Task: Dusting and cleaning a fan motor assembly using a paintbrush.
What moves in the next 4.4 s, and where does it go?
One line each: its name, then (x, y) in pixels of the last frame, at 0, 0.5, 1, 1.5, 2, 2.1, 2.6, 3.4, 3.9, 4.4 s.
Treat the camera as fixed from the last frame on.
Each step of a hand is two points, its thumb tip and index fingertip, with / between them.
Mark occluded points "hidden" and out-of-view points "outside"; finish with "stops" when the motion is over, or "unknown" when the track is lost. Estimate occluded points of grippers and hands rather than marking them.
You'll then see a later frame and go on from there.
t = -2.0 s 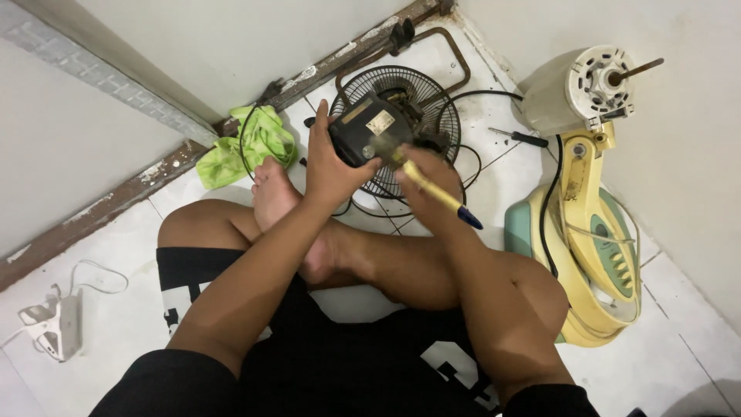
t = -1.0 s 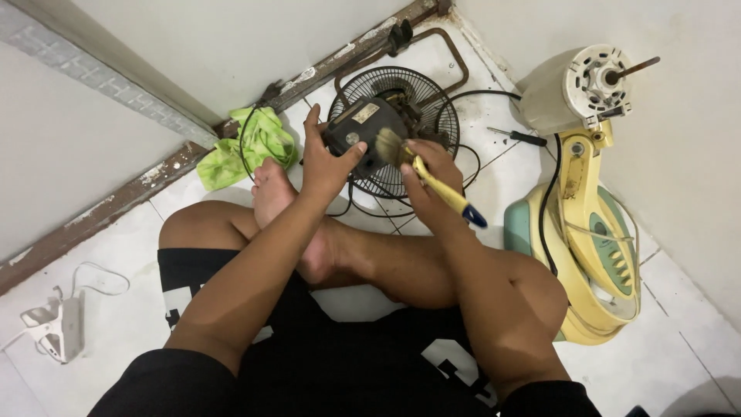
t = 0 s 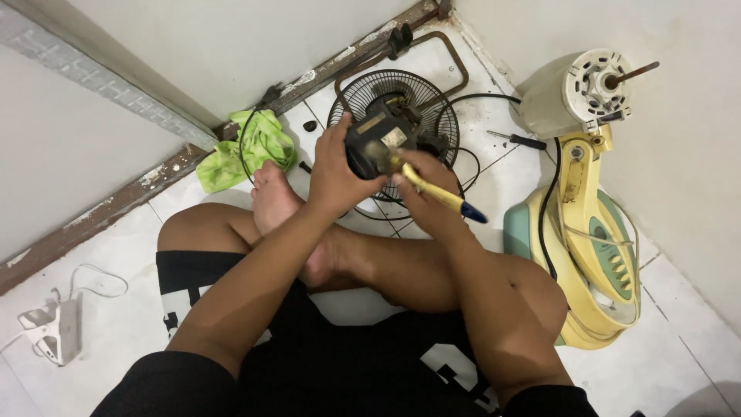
black plastic motor cover: (379, 141) (386, 155) (390, 156) (393, 156) (392, 156) (389, 153) (382, 140) (368, 124) (362, 147) (373, 148)
yellow paintbrush with blue tip: (420, 182) (428, 164) (446, 157) (474, 149) (489, 151) (483, 159) (470, 166) (445, 198) (464, 218) (483, 219)
left hand: (387, 179)/(346, 112) (395, 187)/(377, 123) (395, 189)/(376, 123) (396, 188)/(369, 127) (396, 190)/(368, 127) (398, 190)/(365, 123) (387, 173)/(339, 110) (355, 77)/(336, 68) (355, 121)/(336, 73) (357, 103)/(342, 71)
right hand: (390, 174)/(395, 153) (406, 165)/(414, 147) (428, 153)/(436, 135) (453, 140)/(464, 125) (469, 138)/(480, 122) (460, 150)/(468, 132) (446, 153)/(461, 134) (418, 185)/(420, 161) (438, 211)/(430, 187) (445, 212)/(450, 183)

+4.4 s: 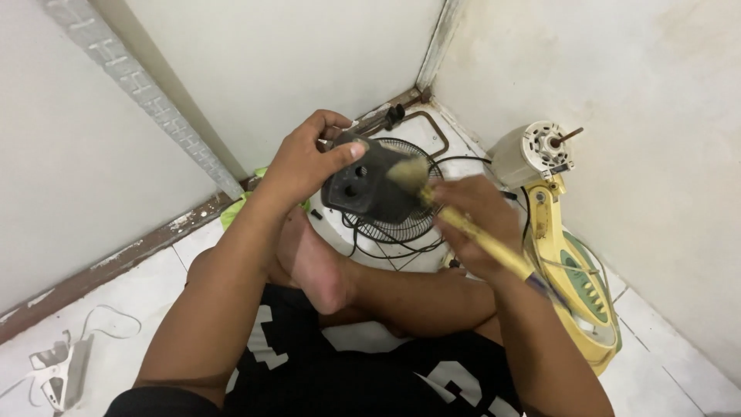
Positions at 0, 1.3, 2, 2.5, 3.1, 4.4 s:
yellow paintbrush with blue tip: (457, 221) (448, 206) (411, 212) (418, 206) (426, 199) (419, 216)
left hand: (360, 146)/(346, 126) (387, 219)/(355, 153) (371, 208)/(351, 165) (369, 213)/(355, 166) (373, 218)/(350, 165) (347, 176)/(326, 170)
right hand: (429, 218)/(431, 196) (415, 215)/(432, 181) (403, 214)/(399, 204) (413, 204)/(407, 203) (422, 199)/(417, 191) (412, 213)/(408, 209)

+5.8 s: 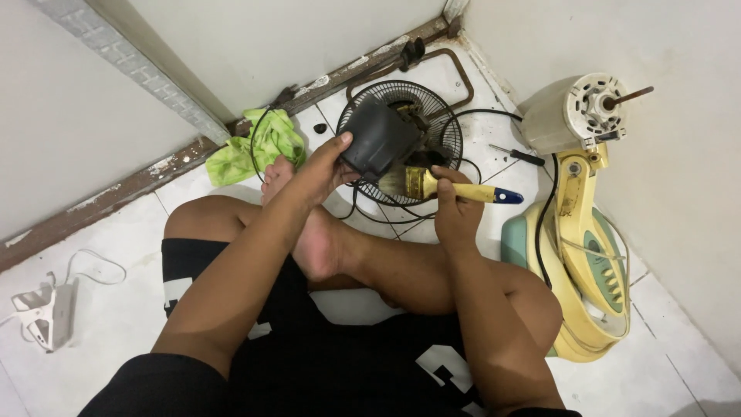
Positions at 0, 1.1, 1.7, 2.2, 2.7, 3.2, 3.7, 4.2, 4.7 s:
black plastic motor cover: (379, 138) (381, 145) (376, 141) (374, 140) (369, 133) (356, 125) (364, 130) (359, 126) (379, 148)
yellow paintbrush with blue tip: (447, 188) (430, 193) (426, 192) (423, 196) (440, 191) (383, 213) (376, 218) (401, 213) (452, 192)
left hand: (350, 131)/(358, 140) (370, 160)/(352, 140) (367, 154)/(344, 138) (365, 151)/(342, 141) (357, 140)/(357, 147) (340, 129)/(355, 142) (354, 140)/(348, 143) (352, 137)/(344, 132) (382, 182)/(350, 126)
right hand: (441, 179)/(434, 171) (405, 185)/(412, 166) (411, 184)/(417, 167) (403, 190)/(412, 167) (426, 176)/(446, 154) (373, 213)/(368, 186) (363, 210)/(358, 183) (384, 207)/(388, 181) (438, 178)/(461, 160)

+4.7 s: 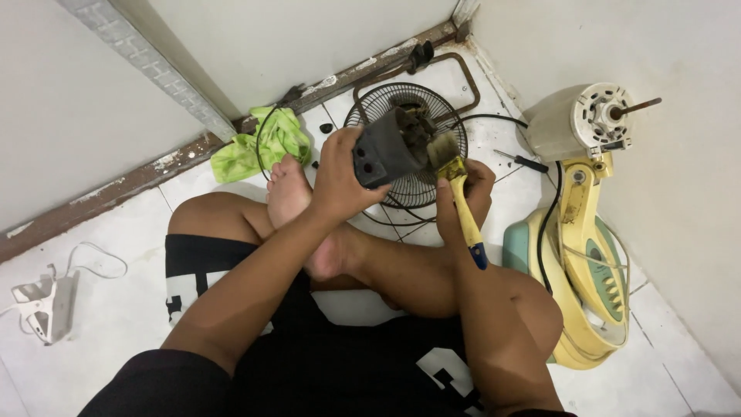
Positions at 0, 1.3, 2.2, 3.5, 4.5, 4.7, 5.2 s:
black plastic motor cover: (388, 148) (394, 151) (391, 166) (383, 143) stops
yellow paintbrush with blue tip: (459, 195) (469, 181) (439, 206) (401, 207) (417, 211) (416, 213) (444, 194)
left hand: (389, 182)/(359, 125) (383, 182)/(377, 133) (362, 135)/(376, 147) (372, 149)/(352, 140) stops
right hand: (445, 180)/(468, 163) (470, 165)/(471, 156) (404, 200)/(407, 185) (385, 205)/(389, 185) (412, 202)/(416, 205) (400, 200)/(415, 203) (431, 188)/(446, 190)

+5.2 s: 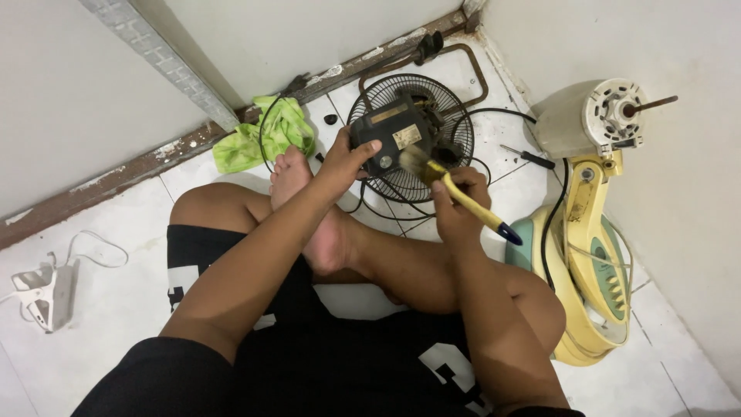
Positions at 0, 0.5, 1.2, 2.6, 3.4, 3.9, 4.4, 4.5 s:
black plastic motor cover: (390, 133) (390, 135) (397, 145) (391, 149) (395, 150) stops
yellow paintbrush with blue tip: (452, 189) (470, 182) (422, 200) (442, 186) (466, 176) stops
left hand: (380, 139)/(361, 130) (393, 160)/(354, 115) (393, 181)/(371, 119) (383, 187)/(392, 131) (384, 189)/(391, 132) (390, 191)/(390, 130) (388, 190)/(383, 127) (387, 189)/(383, 128)
right hand: (438, 182)/(454, 184) (458, 166)/(472, 150) (395, 199)/(409, 167) (427, 179)/(439, 158) (452, 167)/(466, 149) (442, 173)/(447, 156) (448, 171)/(456, 155) (442, 173)/(450, 157)

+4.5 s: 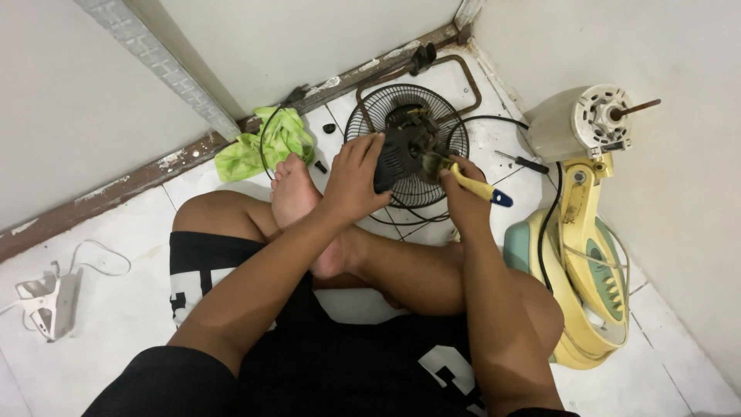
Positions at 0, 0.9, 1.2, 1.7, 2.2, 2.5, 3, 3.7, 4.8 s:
black plastic motor cover: (397, 158) (409, 167) (407, 165) (411, 168) (412, 158) (407, 155) (401, 154) stops
yellow paintbrush with blue tip: (459, 176) (479, 179) (489, 182) (483, 189) (478, 193) (466, 197) (482, 187) (476, 174) (460, 178)
left hand: (386, 192)/(381, 132) (394, 201)/(410, 151) (393, 199)/(406, 146) (393, 199)/(413, 155) (391, 192)/(382, 127) (403, 200)/(371, 119) (396, 190)/(384, 126) (391, 191)/(387, 130) (391, 195)/(389, 130)
right hand: (440, 175)/(447, 160) (457, 170)/(466, 151) (484, 170)/(472, 153) (476, 183)/(444, 168) (469, 195)/(438, 176) (447, 206)/(425, 177) (472, 180)/(461, 171) (471, 170)/(475, 169) (458, 172)/(460, 171)

